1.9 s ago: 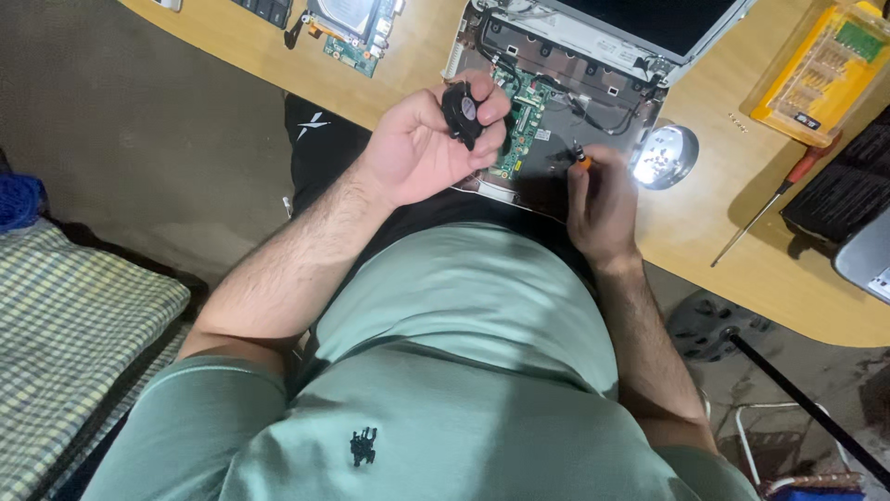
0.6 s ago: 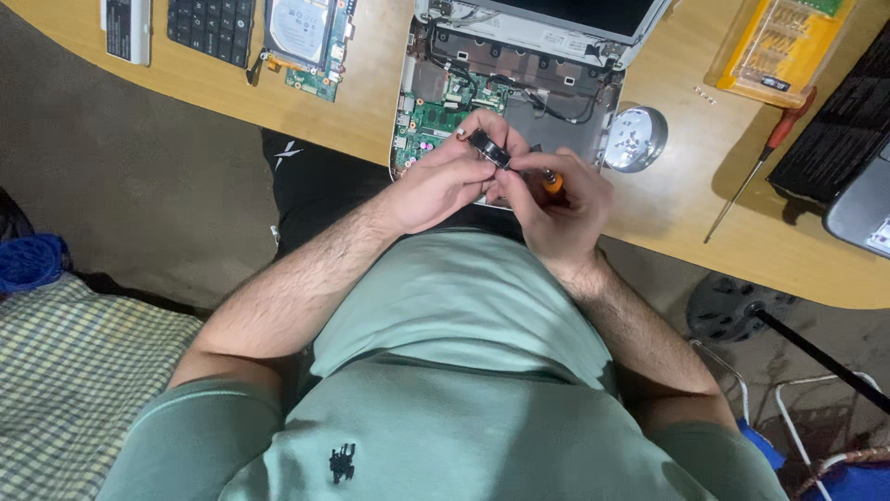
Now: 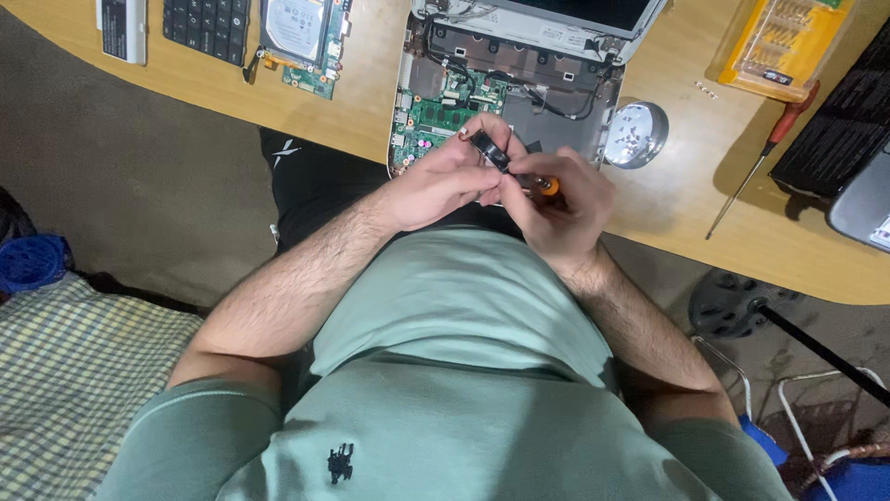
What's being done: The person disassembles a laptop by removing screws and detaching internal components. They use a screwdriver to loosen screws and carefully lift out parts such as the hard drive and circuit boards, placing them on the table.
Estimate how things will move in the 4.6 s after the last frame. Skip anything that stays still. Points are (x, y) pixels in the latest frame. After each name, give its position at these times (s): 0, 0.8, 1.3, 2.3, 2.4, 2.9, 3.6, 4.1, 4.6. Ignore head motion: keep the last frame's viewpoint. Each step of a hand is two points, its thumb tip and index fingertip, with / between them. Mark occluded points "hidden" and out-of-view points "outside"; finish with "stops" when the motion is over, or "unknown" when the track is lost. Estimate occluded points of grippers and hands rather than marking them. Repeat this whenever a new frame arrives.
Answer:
small laptop cooling fan: (491, 152) (506, 246) (519, 290) (537, 290) (539, 291) (534, 283) (527, 254) (473, 248) (244, 21)
small orange screwdriver: (548, 185) (560, 248) (570, 283) (577, 285) (580, 288) (583, 280) (583, 232) (563, 219) (597, 208)
left hand: (499, 174)/(503, 146) (490, 238)/(515, 214) (519, 296)/(523, 276) (526, 298)/(532, 288) (528, 299)/(531, 289) (533, 293)/(535, 263) (531, 288)/(527, 264) (477, 261)/(475, 228) (282, 47)/(246, 28)
right hand: (504, 168)/(514, 165) (509, 251)/(513, 216) (521, 279)/(528, 268) (529, 276)/(530, 273) (531, 280)/(531, 275) (528, 273)/(537, 261) (538, 234)/(541, 224) (531, 223)/(525, 211) (576, 194)/(567, 221)

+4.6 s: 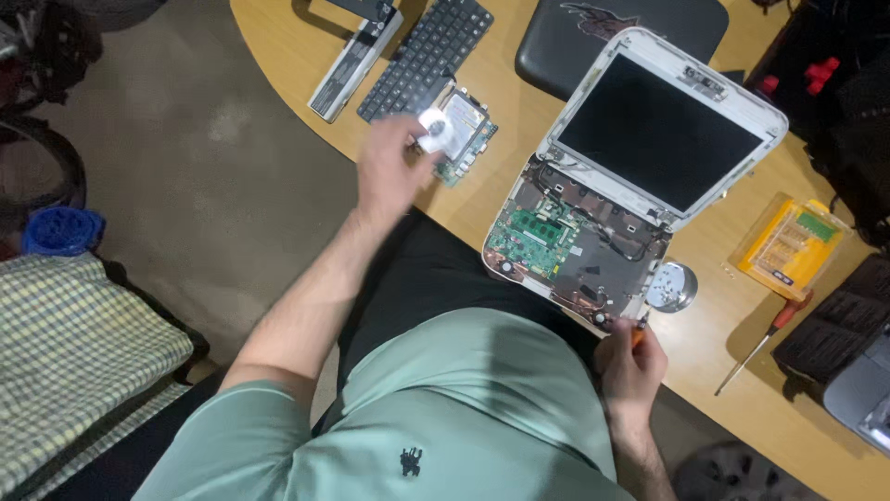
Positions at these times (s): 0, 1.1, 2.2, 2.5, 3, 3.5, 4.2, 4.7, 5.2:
small laptop cooling fan: (435, 131) (448, 104) stops
small orange screwdriver: (638, 334) (632, 342) (616, 318) (562, 278) (552, 270) stops
left hand: (442, 152)/(426, 134) (481, 237)/(487, 223) (511, 213)/(520, 194) (508, 214)/(525, 199) (504, 214)/(528, 205) (516, 223)/(524, 215) (532, 206)/(532, 197) (528, 229)/(527, 220) (529, 221)/(525, 223)
right hand: (623, 319)/(611, 338) (613, 327)/(615, 326) (586, 313)/(609, 307) (547, 275)/(555, 250) (537, 263)/(546, 241) (542, 266)/(552, 248) stops

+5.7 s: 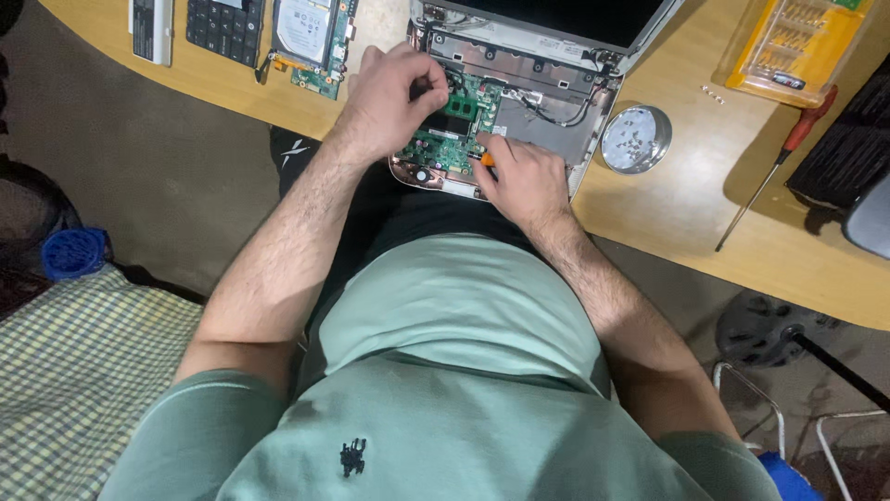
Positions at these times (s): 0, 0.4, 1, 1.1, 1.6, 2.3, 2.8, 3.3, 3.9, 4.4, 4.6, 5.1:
green RAM module: (458, 106) (372, 64) (278, 27) (279, 25) (285, 30) (287, 25) (284, 27) (288, 31) (285, 37) (289, 36) (289, 34) hidden
left hand: (449, 92)/(444, 96) (361, 78)/(364, 73) (272, 31)/(274, 30) (267, 25)/(277, 30) (298, 25)/(280, 21) (297, 30)/(278, 31) (300, 27)/(272, 25) (304, 54)/(274, 30) (301, 31)/(278, 22) (300, 28)/(281, 11) (297, 27)/(282, 8) (312, 29)/(305, 4)

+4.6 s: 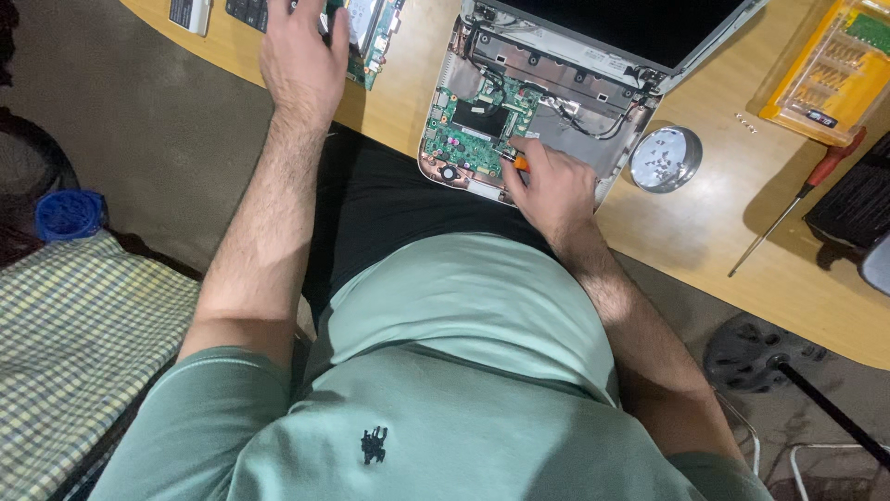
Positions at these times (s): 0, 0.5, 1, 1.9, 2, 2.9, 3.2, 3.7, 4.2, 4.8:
small orange screwdriver: (520, 161) (519, 161) (519, 161) (531, 167) (543, 172) (613, 203) (616, 201) (612, 202) (623, 214) (638, 221)
green RAM module: (332, 14) hidden hidden outside stops
black display cable: (495, 82) (495, 82) (495, 82) (495, 82) (495, 82) (494, 81) (474, 86) (481, 88) stops
left hand: (340, 8)/outside (355, 12)/outside (356, 4)/outside (436, 139)/(438, 125) (438, 137)/(443, 124) (490, 100)/(486, 91) (462, 96)/(461, 84) (436, 115)/(442, 105) (434, 101)/(431, 83) (442, 100)/(451, 81)
right hand: (508, 160)/(518, 147) (508, 160)/(517, 146) (506, 160)/(517, 146) (528, 171)/(528, 164) (540, 178)/(536, 164) (602, 187)/(593, 178) (601, 188)/(591, 180) (596, 191)/(592, 183) (606, 200)/(624, 193) (615, 206)/(636, 202)

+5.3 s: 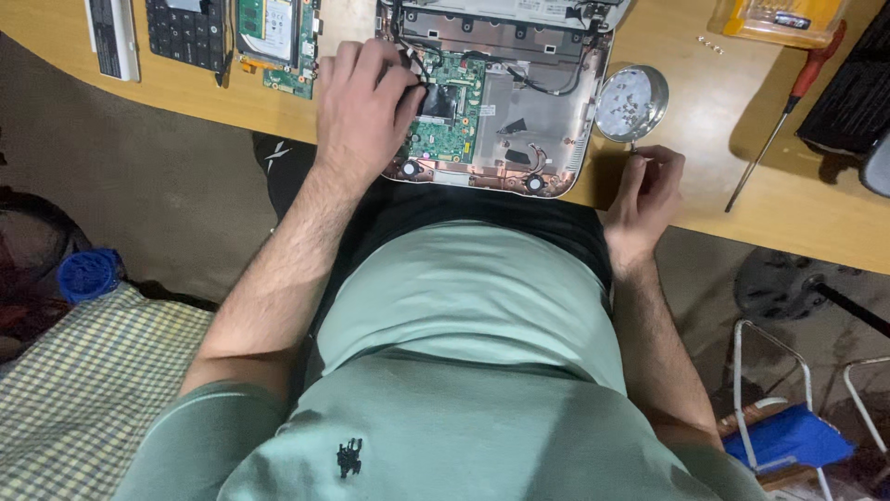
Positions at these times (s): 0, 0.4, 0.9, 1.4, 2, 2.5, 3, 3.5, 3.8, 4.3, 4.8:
small orange screwdriver: (642, 161) (621, 169) (619, 167) (617, 170) (594, 180) (585, 181) (593, 168) (460, 103) (456, 93) (447, 82) (440, 85)
black display cable: (419, 70) (416, 69) (426, 68) (427, 61) (424, 57) (415, 64) (415, 56) (408, 60) stops
left hand: (421, 88)/(408, 78) (401, 87)/(413, 53) (433, 73)/(429, 61) (434, 70)/(429, 55) (427, 68)/(422, 55) (415, 74)/(410, 67) (414, 67)/(408, 63) (408, 71)/(419, 57) (420, 57)/(413, 60) (413, 61)/(412, 62) (411, 61)/(409, 66)
right hand: (645, 160)/(639, 157) (621, 177)/(624, 160) (618, 176)/(621, 161) (614, 173)/(608, 173) (573, 169)/(580, 172) (565, 171)/(579, 170) (596, 168)/(589, 163) (452, 109)/(452, 91) (451, 97)/(454, 80) (448, 79)/(448, 75) (444, 84)/(446, 75)

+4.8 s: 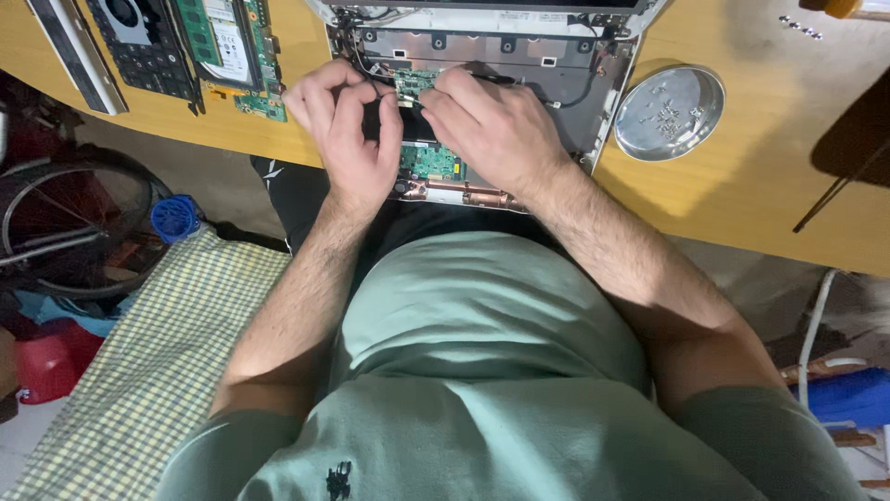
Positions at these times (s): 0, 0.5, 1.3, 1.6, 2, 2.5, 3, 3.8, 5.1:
small orange screwdriver: (424, 109) (430, 123) (424, 117) (408, 106) (404, 108) (401, 80) (370, 100) (343, 94) (380, 83)
left hand: (383, 91)/(383, 96) (371, 98)/(364, 109) (411, 113)/(392, 81) (409, 113)/(387, 79) (410, 113)/(384, 83) (405, 119)/(390, 88) (412, 118)/(400, 85) stops
right hand: (430, 105)/(430, 97) (428, 115)/(426, 106) (412, 118)/(404, 105) (400, 103)/(389, 98) (398, 101)/(385, 99) (382, 90)/(416, 86) (373, 105)/(372, 72) (341, 119)/(341, 74) (388, 94)/(378, 57)

